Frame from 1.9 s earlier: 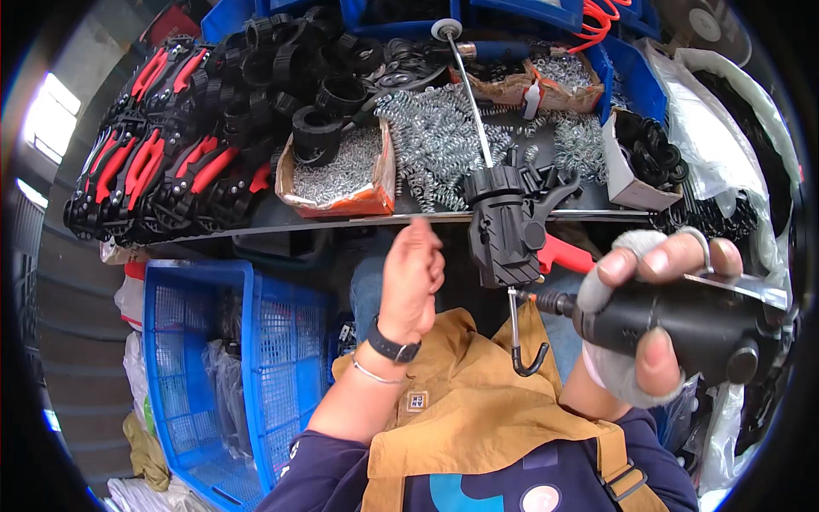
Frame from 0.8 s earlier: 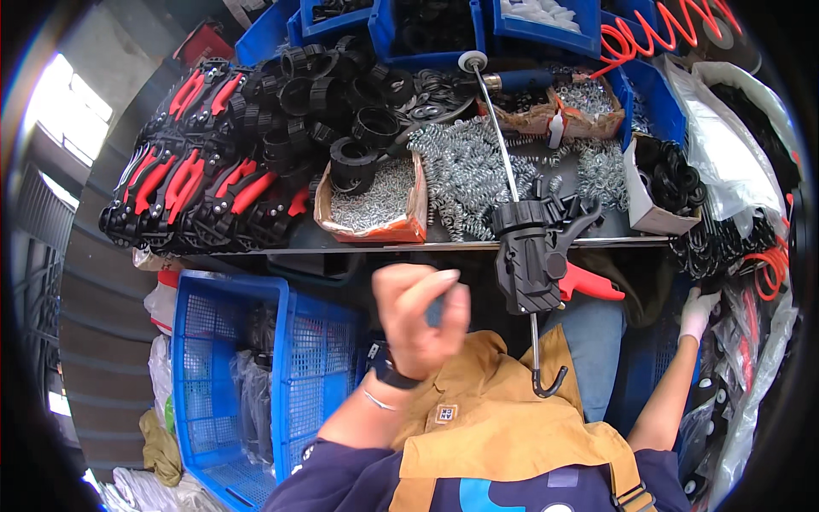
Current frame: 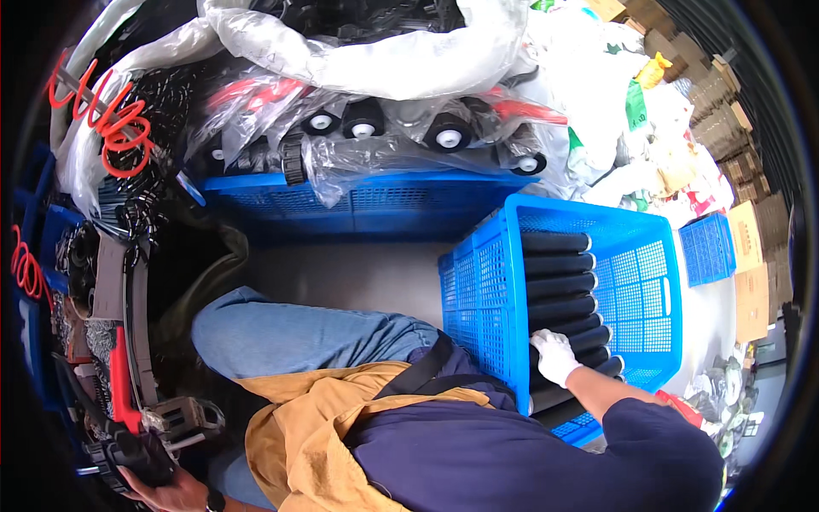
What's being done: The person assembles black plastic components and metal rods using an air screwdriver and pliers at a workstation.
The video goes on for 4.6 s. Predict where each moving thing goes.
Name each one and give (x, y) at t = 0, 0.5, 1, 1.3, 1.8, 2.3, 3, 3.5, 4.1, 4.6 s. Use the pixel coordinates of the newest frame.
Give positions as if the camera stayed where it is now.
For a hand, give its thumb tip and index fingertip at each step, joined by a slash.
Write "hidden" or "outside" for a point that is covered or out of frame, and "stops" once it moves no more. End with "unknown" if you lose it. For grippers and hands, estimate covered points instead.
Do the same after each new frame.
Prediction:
black and red caulking gun handle with plunger rod: (141, 454) (215, 374) (289, 351) (294, 345) (122, 409) hidden hidden hidden hidden (163, 463)
long black barrel tube: (569, 343) (564, 263) (490, 252) (454, 255) (241, 386) (191, 430) (149, 440) (204, 480) (162, 505) (204, 471)
black ribbed end cap: hidden hidden hidden hidden hidden hidden (174, 316) (246, 377) (244, 422) hidden
left hand: (137, 454)/(111, 454) (220, 394)/(178, 355) (298, 381)/(290, 321) (314, 366)/(311, 306) (146, 426)/(135, 355) unknown
right hand: (541, 354)/(531, 339) (561, 295)/(570, 267) (447, 275)/(419, 258) (415, 295)/(378, 271) (251, 405)/(211, 381) (181, 240)/(173, 228) (192, 346)/(166, 300) (209, 361)/(260, 385) (210, 407)/(214, 414) (218, 458)/(205, 460)

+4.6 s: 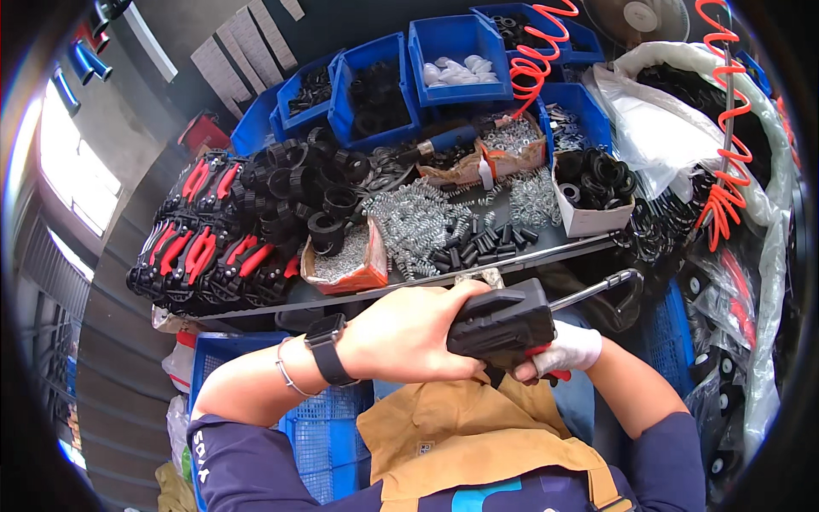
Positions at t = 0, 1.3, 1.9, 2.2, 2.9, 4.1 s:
black and red caulking gun handle with plunger rod: (502, 326) (772, 321) (778, 338) (786, 316) hidden (675, 152)
long black barrel tube: (502, 371) (678, 337) (687, 340) (699, 362) (698, 345) (695, 344)
black ribbed end cap: hidden (598, 349) (614, 347) (627, 385) hidden hidden
clear plastic bag: hidden (665, 143) (671, 142) (681, 152) (685, 121) (642, 156)
left hand: (474, 366)/(487, 294) (654, 148)/(648, 130) (672, 92)/(661, 66) (662, 139)/(667, 136) (702, 174)/(733, 161) (566, 228)/(557, 185)
right hand: (515, 384)/(483, 350) (618, 350)/(654, 322) (629, 350)/(656, 328) (629, 387)/(658, 358) (674, 432)/(709, 355) (682, 433)/(663, 395)

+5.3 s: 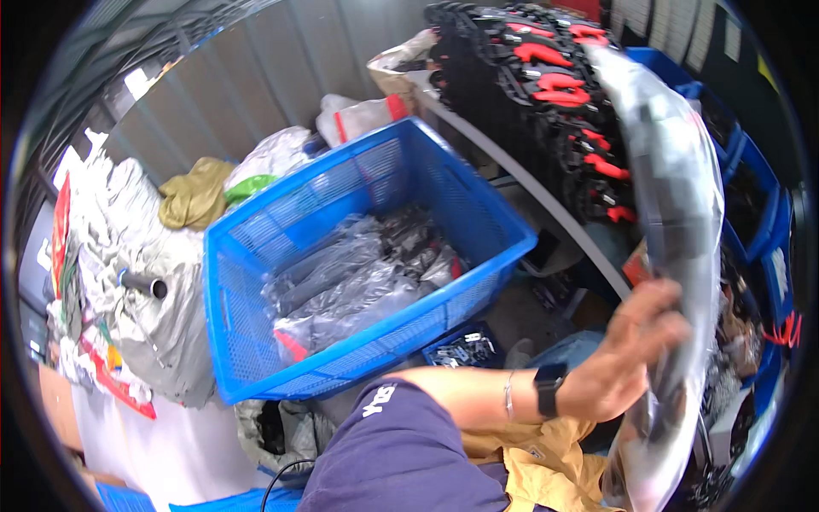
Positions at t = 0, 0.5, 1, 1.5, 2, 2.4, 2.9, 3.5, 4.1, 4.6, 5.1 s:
black and red caulking gun handle with plunger rod: (665, 147) (315, 172) (353, 159) (385, 200) (390, 187) hidden hidden hidden hidden hidden hidden
long black barrel tube: (678, 314) (368, 242) (312, 200) (351, 218) (339, 230) hidden hidden hidden hidden hidden hidden
clear plastic bag: (668, 269) (378, 211) (327, 214) (350, 227) (341, 237) hidden hidden hidden hidden hidden hidden
black and red caulking gun handle: hidden hidden hidden hidden hidden (547, 80) (554, 60) (674, 355) (681, 376) (689, 371) (703, 375)
small metal spring: hidden hidden hidden hidden hidden hidden hidden hidden hidden (718, 356) (709, 384)
left hand: (643, 368)/(657, 317) (444, 278)/(429, 258) (303, 240)/(297, 216) (334, 240)/(332, 223) (284, 246)/(271, 226) (559, 96)/(562, 80) (559, 65)/(563, 56) (667, 366)/(677, 341) (672, 387)/(679, 362) (688, 375)/(687, 365) (698, 391)/(698, 365)
right hand: (629, 402)/(654, 365) (452, 317)/(443, 276) (391, 309)/(405, 307) (388, 311)/(400, 307) (382, 314)/(392, 311) (407, 356)/(404, 342) (600, 412)/(596, 398) (698, 379)/(700, 386) (695, 385)/(689, 388) (718, 362)/(718, 357) (711, 385)/(712, 386)

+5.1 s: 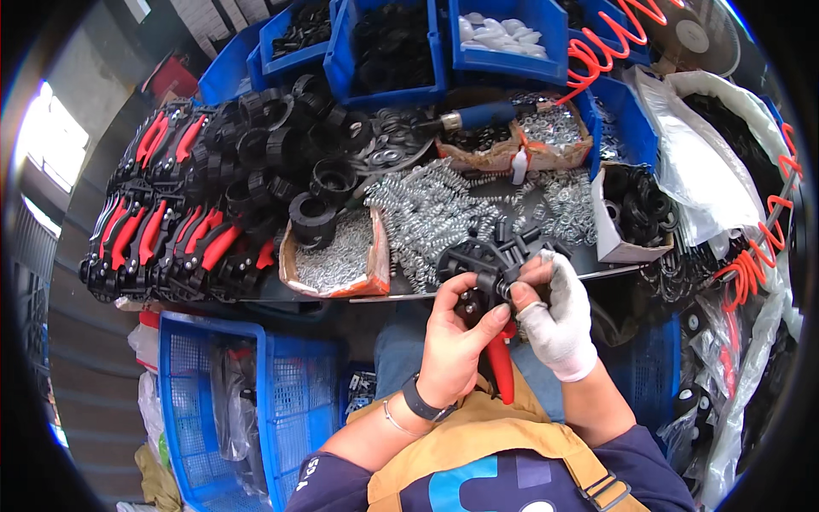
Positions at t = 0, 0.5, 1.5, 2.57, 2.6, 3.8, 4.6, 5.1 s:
black and red caulking gun handle: (489, 288) (487, 282) (495, 331) (530, 381) (531, 380) (540, 299) (504, 321) (492, 302)
small metal spring: (508, 291) (481, 288) hidden hidden hidden hidden hidden hidden
flat metal release plate: hidden hidden (533, 371) (534, 389) (535, 388) (546, 281) (504, 305) (496, 290)
hooked metal rod: hidden hidden hidden hidden hidden (635, 293) (602, 314) (560, 337)
left hand: (502, 309)/(478, 276) (466, 295)/(496, 268) (504, 341)/(494, 314) (528, 411)/(539, 372) (529, 410)/(541, 371) (544, 304)/(540, 274) (507, 328)/(509, 293) (501, 314)/(488, 276)
right hand: (513, 290)/(520, 282) (615, 138)/(613, 137) (536, 367)/(521, 364) (582, 381)/(590, 365) (612, 346)/(621, 333) (638, 348)/(645, 336) (594, 335)/(592, 324) (569, 359)/(566, 331)

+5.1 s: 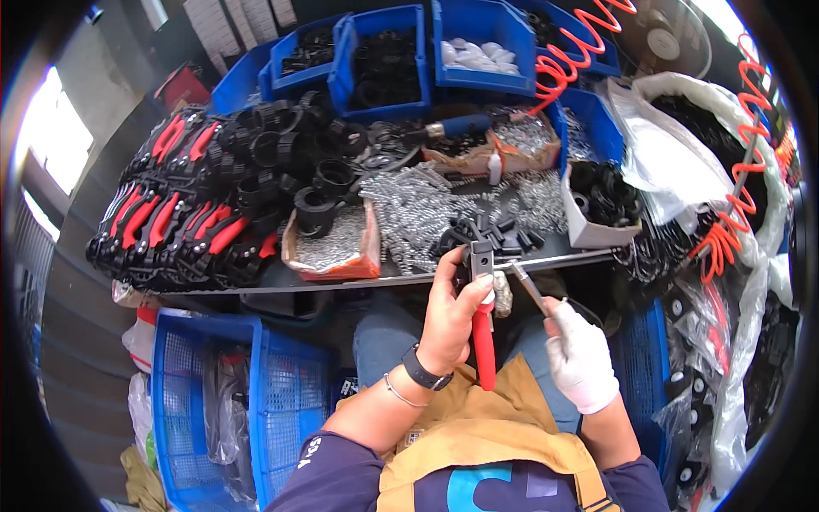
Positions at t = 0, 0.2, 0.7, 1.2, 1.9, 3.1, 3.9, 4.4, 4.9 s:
black and red caulking gun handle: (479, 269) (428, 258) (255, 195) (316, 228) (327, 275) (499, 199) (498, 333) (495, 319) (488, 318)
flat metal release plate: (482, 260) (441, 257) (292, 219) (340, 261) hidden hidden hidden hidden hidden
hooked metal rod: (544, 305) (484, 293) (368, 268) (399, 319) (386, 359) (528, 354) hidden hidden hidden
left hand: (487, 280)/(476, 250) (448, 274)/(430, 239) (285, 232)/(254, 177) (329, 283)/(314, 212) (354, 306)/(333, 275) (491, 275)/(495, 256) (490, 401)/(530, 397) (493, 394)/(514, 381) (360, 142)/(351, 134)
right hand: (555, 331)/(550, 301) (507, 323)/(489, 284) (375, 288)/(357, 264) (463, 154)/(465, 154) (451, 133)/(448, 127) (537, 253)/(574, 135) (508, 342)/(507, 334) (479, 192)/(480, 194) (494, 262)/(484, 226)

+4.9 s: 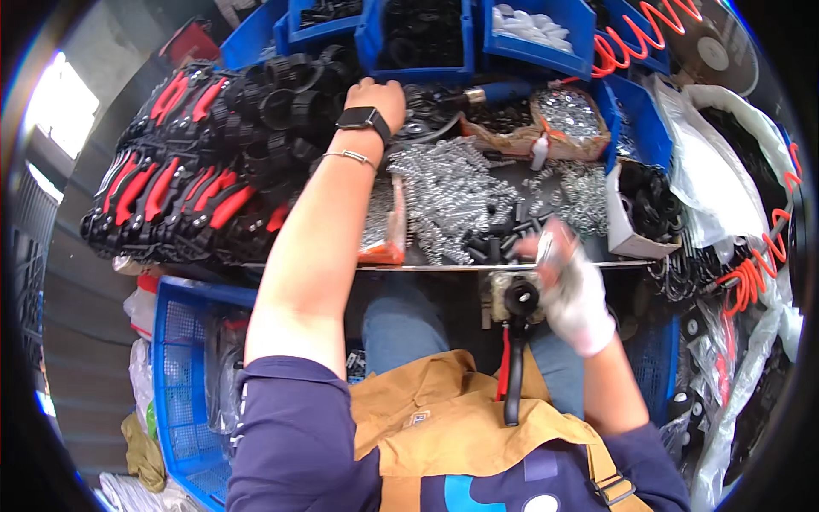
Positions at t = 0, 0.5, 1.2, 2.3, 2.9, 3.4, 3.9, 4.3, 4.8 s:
black plastic piston disc: hidden (664, 228) (531, 300) stops
small white glue bottle: (540, 152) (540, 152) (540, 152) (578, 197) (553, 260) (550, 268) (546, 277) (543, 282) (553, 146)
small dark nut: hidden hidden hidden hidden (507, 271) (512, 283) (513, 288) (514, 289) (494, 284)
left hand: (399, 106)/(389, 96) (398, 74)/(398, 54) (539, 330)/(520, 272) (454, 44)/(443, 39) (512, 295)/(505, 247) (522, 307)/(504, 263) (499, 278)/(502, 277) (499, 276)/(504, 280) (491, 286)/(488, 266)
right hand: (540, 266)/(538, 226) (662, 223)/(670, 215) (566, 298)/(566, 251) (563, 204)/(573, 191) (569, 252)/(572, 234) (566, 274)/(566, 257) (566, 281)/(564, 269) (564, 281)/(562, 274) (544, 157)/(559, 142)

